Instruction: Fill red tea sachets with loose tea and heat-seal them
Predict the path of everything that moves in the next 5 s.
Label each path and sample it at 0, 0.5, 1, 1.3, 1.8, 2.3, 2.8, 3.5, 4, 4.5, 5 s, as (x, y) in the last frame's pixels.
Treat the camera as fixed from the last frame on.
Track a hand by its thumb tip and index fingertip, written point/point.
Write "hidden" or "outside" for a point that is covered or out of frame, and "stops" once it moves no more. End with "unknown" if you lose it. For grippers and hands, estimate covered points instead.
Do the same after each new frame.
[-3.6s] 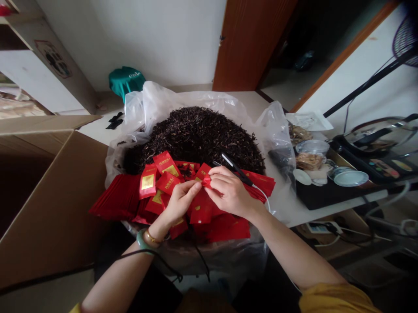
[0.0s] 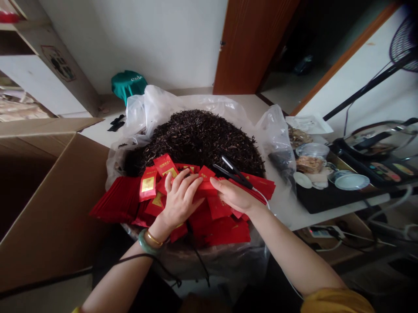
red tea sachet with gold label: (205, 187) (204, 186) (204, 189) (204, 189) (202, 191) (199, 189) (193, 182) (193, 182) (190, 177) (192, 172) (189, 175)
left hand: (202, 192)/(202, 178) (200, 191)/(202, 177) (203, 193)/(205, 177) (204, 194)/(206, 179) (202, 193)/(203, 180) (203, 191)/(199, 178) (198, 185)/(190, 171) (198, 185)/(190, 171) (197, 180)/(186, 166) (198, 176)/(186, 163) (198, 178)/(185, 163)
right hand: (209, 178)/(202, 196) (206, 182)/(188, 190) (206, 184)/(188, 191) (206, 184)/(191, 191) (212, 182)/(195, 199) (236, 162)/(219, 175) (198, 152)/(198, 131) (201, 152)/(196, 139) (205, 152)/(199, 147) (205, 154)/(200, 147) (197, 165)/(183, 162)

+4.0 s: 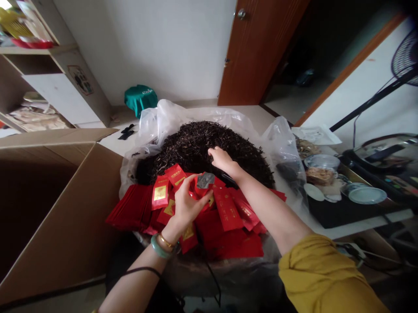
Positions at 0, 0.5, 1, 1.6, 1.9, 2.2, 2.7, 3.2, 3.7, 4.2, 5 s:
red tea sachet with gold label: (203, 186) (205, 181) (202, 184) (202, 183) (199, 184) (199, 184) (198, 183) (198, 183) (198, 183) (196, 185) (218, 188)
left hand: (209, 189)/(200, 176) (211, 186)/(199, 172) (210, 187)/(198, 173) (211, 186)/(197, 171) (209, 187)/(196, 172) (208, 186)/(194, 172) (207, 185)/(194, 172) (208, 186)/(194, 172) (207, 186)/(194, 172) (207, 188)/(191, 172) (220, 200)/(214, 189)
right hand: (215, 161)/(209, 157) (218, 165)/(214, 158) (211, 175)/(198, 172) (210, 161)/(204, 154) unknown

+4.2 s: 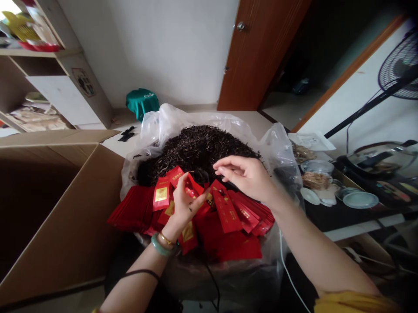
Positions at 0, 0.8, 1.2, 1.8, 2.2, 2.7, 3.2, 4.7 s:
red tea sachet with gold label: (197, 187) (218, 190) (215, 194) (214, 192) (210, 196) (214, 198) (215, 197) (209, 198)
left hand: (207, 190)/(192, 174) (220, 201)/(214, 191) (222, 205)/(217, 194) (218, 204)/(212, 182) (212, 203)/(211, 184) (215, 209)/(215, 186) (216, 207)/(215, 185) (215, 202)/(202, 180)
right hand: (218, 170)/(211, 168) (228, 183)/(224, 186) (222, 193)/(218, 194) (227, 188)/(218, 190) (221, 194)/(212, 187) (216, 203)/(212, 198) (220, 197)/(213, 193) (210, 196)/(208, 198)

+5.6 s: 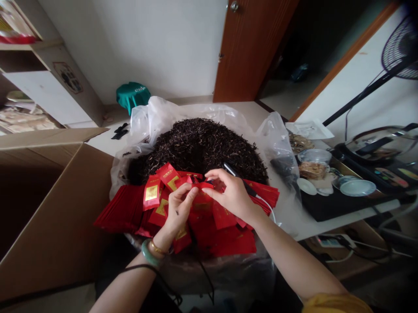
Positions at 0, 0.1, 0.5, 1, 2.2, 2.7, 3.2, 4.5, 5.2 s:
red tea sachet with gold label: (201, 199) (201, 200) (201, 201) (201, 206) (201, 212) (200, 211) (199, 210) (203, 216) (200, 211)
black handheld heat sealer: (239, 180) (239, 180) (239, 180) (239, 180) hidden (234, 178) (233, 177) (212, 176) (217, 187)
left hand: (198, 188)/(198, 194) (197, 188)/(197, 194) (195, 187)/(195, 190) (203, 193)/(201, 192) (207, 196)/(207, 196) (206, 193)/(204, 194) (204, 191)/(203, 193) (214, 204)/(212, 201) (212, 206)/(211, 201)
right hand: (204, 188)/(203, 180) (204, 187)/(204, 176) (203, 186)/(208, 187) (203, 189)/(203, 188) (215, 177)/(211, 177) (235, 177)/(234, 169) (235, 187)/(237, 179) (209, 194)/(209, 180) (222, 197)/(214, 179)

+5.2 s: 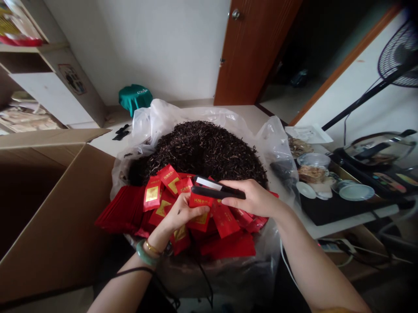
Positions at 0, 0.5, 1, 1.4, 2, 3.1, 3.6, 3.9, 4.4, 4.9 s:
black handheld heat sealer: (217, 189) (214, 195) (214, 194) (213, 193) (215, 191) (220, 180) (231, 178) (229, 179) stops
left hand: (212, 208)/(211, 203) (214, 214)/(213, 203) (214, 213)/(214, 207) (213, 211)/(213, 205) (213, 210)/(214, 201) (209, 198)/(205, 199) (197, 187)/(194, 198) (195, 186)/(194, 201) (203, 191)/(200, 208) (213, 201)/(211, 202)
right hand: (222, 199)/(214, 181) (218, 205)/(210, 194) (218, 201)/(210, 192) (217, 199)/(209, 190) (217, 202)/(211, 191) (222, 190)/(219, 180) (232, 183)/(236, 180) (225, 181)/(225, 180) (205, 197)/(207, 200) (209, 190)/(210, 193)

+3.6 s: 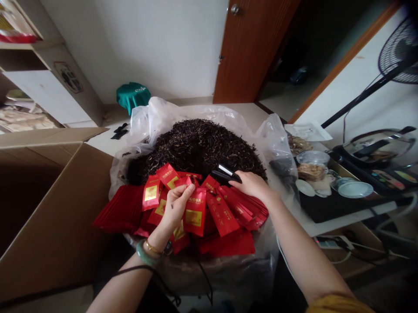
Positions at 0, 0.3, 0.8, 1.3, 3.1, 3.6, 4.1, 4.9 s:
red tea sachet with gold label: (195, 211) (195, 214) (200, 219) (203, 211) hidden hidden hidden hidden
long red sachet with gold lettering: (223, 214) (223, 214) (223, 214) (223, 214) (225, 228) (221, 198) (193, 206) (153, 192)
left hand: (196, 186)/(193, 197) (194, 185)/(193, 200) (202, 190)/(199, 207) (212, 200)/(210, 200) unknown
right hand: (231, 182)/(235, 178) (224, 179)/(224, 178) (204, 196)/(206, 199) (208, 189)/(209, 192) (216, 204)/(214, 200) (221, 175)/(220, 164) (184, 184)/(184, 179) (168, 170)/(175, 171)

